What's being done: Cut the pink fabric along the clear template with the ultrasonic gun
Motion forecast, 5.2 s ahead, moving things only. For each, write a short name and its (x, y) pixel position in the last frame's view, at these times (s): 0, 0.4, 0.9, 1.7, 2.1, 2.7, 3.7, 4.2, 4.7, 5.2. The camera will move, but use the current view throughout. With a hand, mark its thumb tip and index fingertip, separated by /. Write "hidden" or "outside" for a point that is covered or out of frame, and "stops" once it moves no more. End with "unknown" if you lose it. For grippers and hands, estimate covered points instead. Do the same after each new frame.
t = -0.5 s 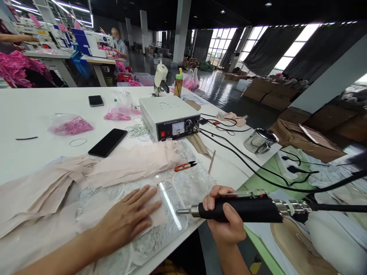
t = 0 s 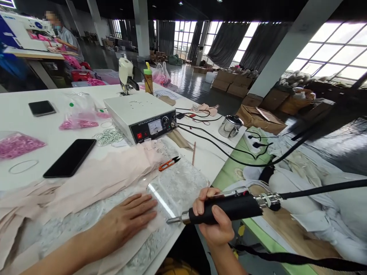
black ultrasonic cutting gun: (229, 209) (227, 210) (231, 216) (226, 219) (226, 219) (227, 222) (229, 219) (227, 221) (227, 220) (223, 220)
pale pink fabric piece: (129, 237) (128, 239) (134, 224) (119, 245) (119, 247) (118, 250) (125, 238) (117, 248) stops
left hand: (144, 221)/(159, 213) (143, 221)/(157, 215) (136, 226)/(161, 226) (143, 226)/(163, 225) (145, 227)/(162, 231) (145, 229)/(163, 230) (143, 228)/(164, 226) (146, 232)/(161, 226) stops
right hand: (215, 205)/(209, 198) (213, 208)/(206, 199) (213, 213)/(207, 202) (211, 216)/(205, 206) (211, 216)/(204, 207) (211, 219)/(205, 209) (210, 218)/(204, 206) (208, 216)/(202, 208) (208, 216)/(201, 207) (204, 218)/(199, 207)

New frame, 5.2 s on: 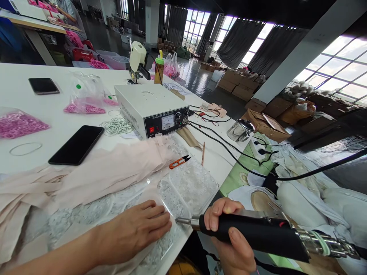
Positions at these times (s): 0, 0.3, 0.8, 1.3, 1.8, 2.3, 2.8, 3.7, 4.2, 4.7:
black ultrasonic cutting gun: (258, 233) (255, 235) (257, 236) (254, 237) (254, 239) (262, 244) (258, 241) (254, 232) (247, 228) (244, 227)
pale pink fabric piece: (132, 248) (134, 248) (135, 248) (135, 247) (138, 245) (147, 225) (138, 242) (139, 246) (140, 246) (146, 235)
left hand: (160, 231)/(175, 228) (159, 231)/(175, 228) (158, 231)/(174, 228) (160, 229)/(176, 227) (158, 232)/(175, 227) (142, 224)/(173, 225) (152, 240)/(172, 227) (149, 240)/(171, 228) (151, 242)/(172, 227) (146, 237)/(172, 227)
right hand: (235, 228)/(227, 214) (231, 231)/(224, 220) (232, 230)/(225, 220) (228, 231)/(222, 222) (226, 235)/(220, 226) (226, 234)/(221, 222) (231, 233)/(222, 223) (230, 226)/(221, 213) (221, 223)/(214, 211) (214, 221)/(209, 213)

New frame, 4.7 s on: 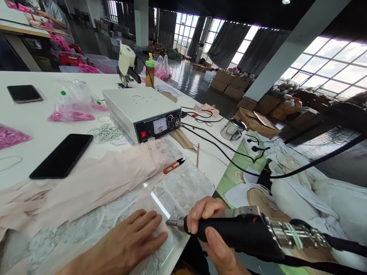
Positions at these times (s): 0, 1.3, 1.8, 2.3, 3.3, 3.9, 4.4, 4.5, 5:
black ultrasonic cutting gun: (239, 233) (255, 245) hidden hidden (223, 224) (224, 223) (222, 216) (219, 215) (215, 215)
pale pink fabric piece: (140, 248) (146, 242) (150, 242) (150, 241) (140, 251) (147, 243) (147, 241) stops
left hand: (141, 250)/(169, 236) (150, 260)/(169, 245) (139, 246)/(160, 236) (141, 245)/(159, 233) (147, 251)/(160, 233) (149, 248)/(158, 233) stops
right hand: (208, 229)/(204, 220) (222, 244)/(214, 230) unknown

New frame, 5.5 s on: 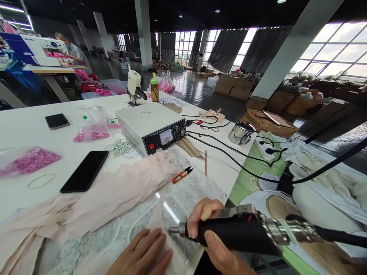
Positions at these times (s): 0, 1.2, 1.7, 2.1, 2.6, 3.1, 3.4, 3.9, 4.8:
black ultrasonic cutting gun: (239, 231) (253, 264) (249, 269) (246, 273) (233, 246) (228, 241) (227, 242) (232, 244) (239, 262)
pale pink fabric piece: (163, 254) (158, 274) (162, 266) (159, 270) outside (155, 272) (156, 271) (162, 263) (153, 265)
left hand: (158, 261)/(171, 252) (150, 248)/(167, 241) (148, 250)/(167, 243) (146, 252)/(168, 246) (154, 257)/(168, 249) (151, 255)/(167, 250) (146, 256)/(167, 248) (144, 256)/(168, 248) (160, 235)/(169, 215)
right hand: (205, 233)/(202, 222) (211, 270)/(211, 246) unknown

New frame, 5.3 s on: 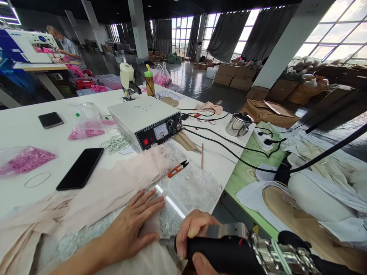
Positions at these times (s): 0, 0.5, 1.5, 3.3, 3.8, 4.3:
black ultrasonic cutting gun: (225, 254) (228, 259) (236, 247) (225, 213) (221, 211) (220, 210)
pale pink fabric piece: (146, 258) (146, 263) (145, 268) (145, 260) stops
right hand: (197, 253)/(187, 237) outside/(190, 250) (199, 257)/(195, 238) (192, 211)/(189, 203) (187, 209)/(187, 205) (186, 209)/(187, 205)

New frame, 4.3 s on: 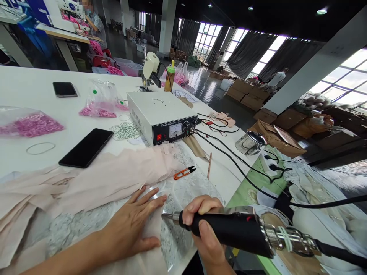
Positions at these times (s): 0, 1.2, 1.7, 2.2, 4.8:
black ultrasonic cutting gun: (234, 229) (248, 221) (246, 228) (245, 236) (245, 236)
pale pink fabric piece: (138, 259) (126, 267) outside outside outside
left hand: (154, 237)/(166, 200) (151, 228)/(160, 201) (141, 257)/(136, 258) (139, 258)/(139, 263) outside
right hand: (202, 220)/(201, 215) (223, 211)/(219, 205) unknown

